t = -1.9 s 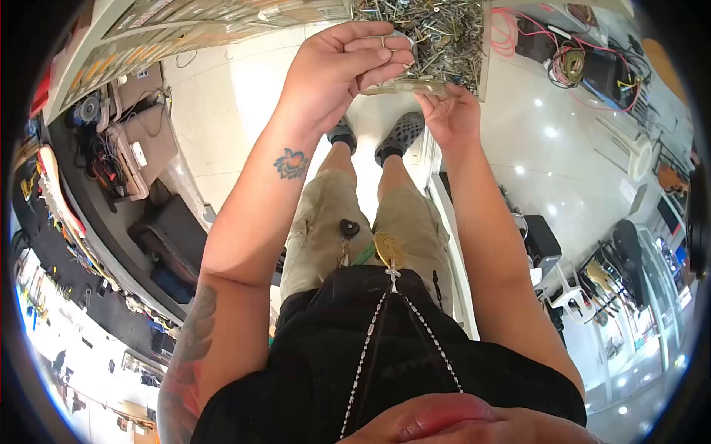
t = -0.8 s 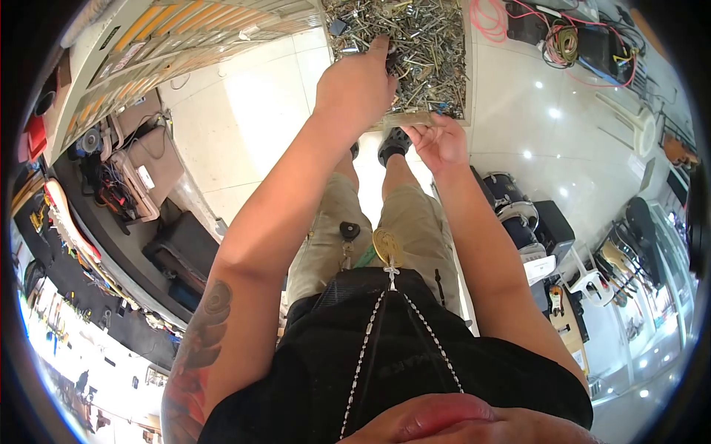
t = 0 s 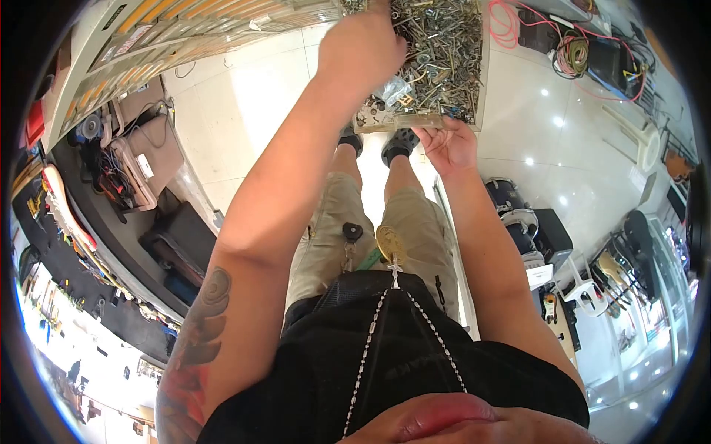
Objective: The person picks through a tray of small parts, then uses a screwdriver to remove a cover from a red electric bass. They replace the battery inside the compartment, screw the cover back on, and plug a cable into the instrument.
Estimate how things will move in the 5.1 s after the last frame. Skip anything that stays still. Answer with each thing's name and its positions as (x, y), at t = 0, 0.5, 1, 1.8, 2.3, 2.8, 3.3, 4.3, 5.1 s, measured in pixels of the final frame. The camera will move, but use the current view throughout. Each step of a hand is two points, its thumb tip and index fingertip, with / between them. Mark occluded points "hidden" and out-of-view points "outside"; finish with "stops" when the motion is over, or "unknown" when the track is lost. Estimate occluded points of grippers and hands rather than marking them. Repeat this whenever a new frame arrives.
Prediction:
left hand: (398, 43)/(388, 24) (390, 35)/outside (414, 63)/(415, 38) (391, 60)/(394, 42) (383, 52)/(389, 29) (373, 47)/(376, 24) (378, 30)/(384, 14) (395, 23)/(395, 19) (383, 23)/(373, 22)

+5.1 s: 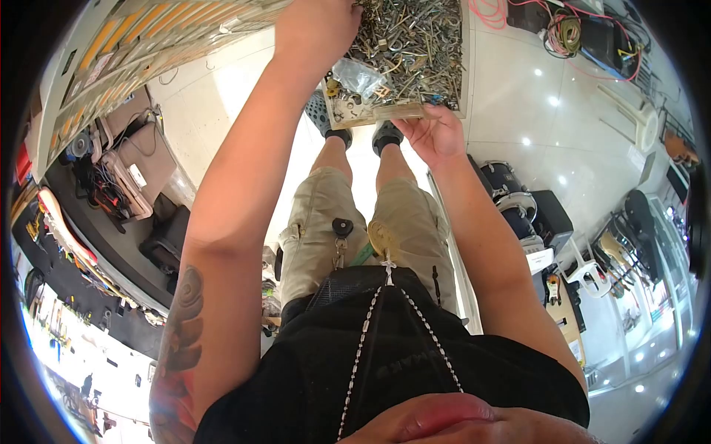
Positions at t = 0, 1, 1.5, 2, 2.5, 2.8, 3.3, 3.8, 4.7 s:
left hand: (350, 14)/(339, 14) (336, 21)/(333, 22) (348, 44)/(352, 27) (354, 50)/(358, 34) (363, 42)/(370, 25) (356, 35)/(356, 33) (356, 31)/(354, 24) (269, 22)/(302, 7) (329, 36)/(328, 16)
right hand: (428, 105)/(409, 97) (428, 104)/(412, 96) (437, 109)/(420, 103) (393, 42)/(382, 20) (405, 32)/(393, 4) (414, 28)/(407, 10) (404, 13)/(401, 7) (393, 6)/(396, 0) (400, 40)/(400, 28)

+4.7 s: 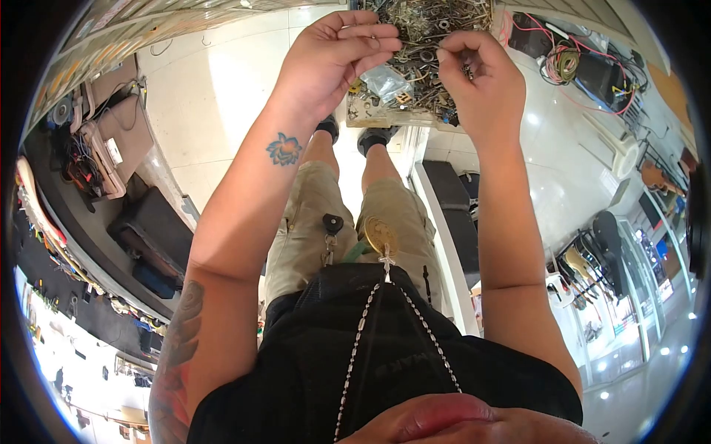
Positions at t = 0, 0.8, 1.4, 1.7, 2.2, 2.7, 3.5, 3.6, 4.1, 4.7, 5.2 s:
small metal screw: (374, 38) (422, 69) (406, 57) (415, 78) (373, 71) (370, 56) (361, 62) (360, 64) (349, 68) (353, 61) (355, 65)
small metal screw: (440, 48) (434, 76) (429, 80) (426, 82) hidden hidden hidden hidden hidden hidden hidden
left hand: (379, 35)/(378, 15) (417, 70)/(411, 38) (394, 63)/(408, 40) (400, 76)/(393, 36) (365, 71)/(370, 60) (363, 56)/(375, 44) (353, 61)/(363, 56) (354, 63)/(362, 59) (343, 68)/(352, 66) (345, 61)/(356, 59) (346, 57)/(359, 55)
right hand: (444, 56)/(447, 46) (439, 77)/(481, 24) (423, 133)/(417, 135) (420, 118)/(409, 113) (416, 120)/(405, 125) (379, 141)/(382, 148) (429, 28)/(425, 20) (415, 19)/(412, 15) (404, 24)/(411, 25) stops

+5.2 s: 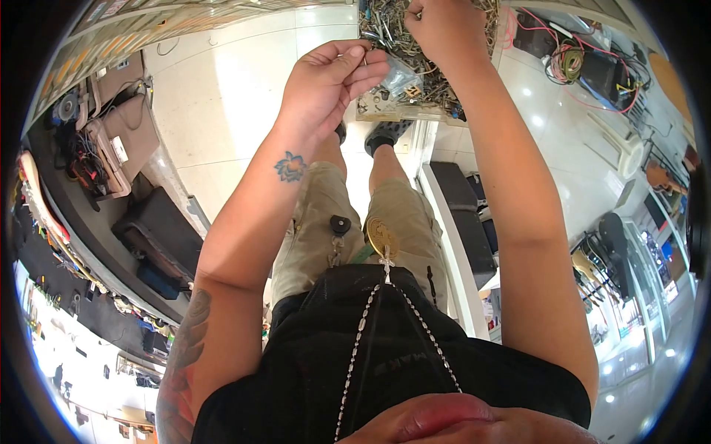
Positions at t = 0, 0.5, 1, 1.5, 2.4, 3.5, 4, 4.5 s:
small metal screw: (366, 58) (362, 61) (386, 71) hidden hidden hidden hidden hidden
left hand: (357, 49)/(369, 48) (345, 51)/(366, 48) (371, 58)/(393, 59) (358, 30)/(367, 31) (374, 56)/(389, 44) (370, 56)/(379, 50) (369, 47)/(389, 36) (362, 57)/(376, 36)
right hand: (414, 16)/(421, 15) (421, 27)/(432, 23) (408, 74)/(413, 76) (440, 115)/(440, 118) (421, 53)/(423, 45) (413, 52)/(420, 40) (419, 56)/(419, 44) (419, 65)/(418, 58)

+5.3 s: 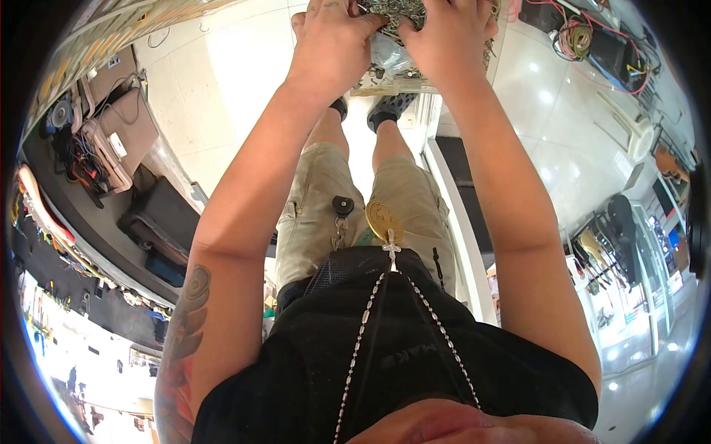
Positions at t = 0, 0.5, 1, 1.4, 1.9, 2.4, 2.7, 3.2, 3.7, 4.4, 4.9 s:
left hand: (362, 33)/(380, 18) (319, 18)/(323, 4) (351, 47)/(367, 18) (358, 45)/(375, 15) (363, 67)/(387, 44) (362, 54)/(391, 24) (363, 45)/(380, 18) (365, 48)/(379, 25) (366, 37)/outside (368, 42)/(379, 16) (309, 28)/(315, 11)
right hand: (411, 23)/(413, 4) (396, 9)/(398, 2) (417, 23)/(413, 9) (425, 30)/(429, 21) (430, 40)/(425, 13) (438, 49)/(417, 25) (425, 32)/(413, 18) (419, 9)/outside (428, 22)/outside (432, 29)/outside (430, 32)/(417, 7)

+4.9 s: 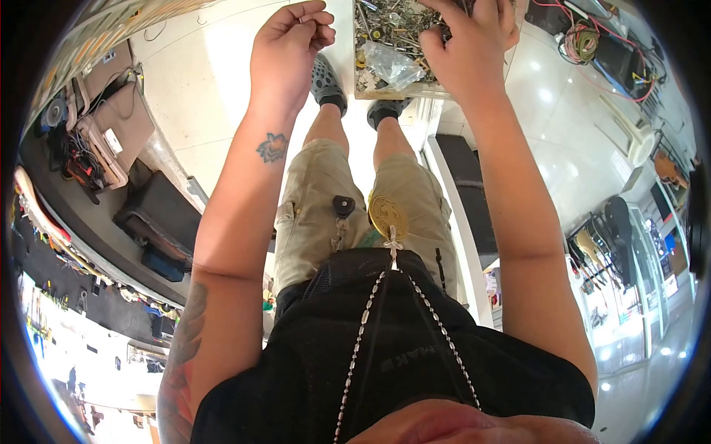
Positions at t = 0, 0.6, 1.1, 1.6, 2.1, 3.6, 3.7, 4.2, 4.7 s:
left hand: (313, 25)/(320, 8) (267, 41)/(304, 10) outside (243, 411)/(208, 417) (252, 325)/(247, 318) (222, 282)/(224, 278) (217, 284)/(219, 279) (172, 281)/(171, 273) (169, 291)/(174, 287)
right hand: (441, 35)/(430, 8) (438, 47)/(430, 23) outside (245, 438)/(240, 440) (178, 352)/(173, 343) (62, 247)/(55, 250) (63, 237)/(56, 237) (86, 250)/(88, 256) (98, 254)/(93, 254)

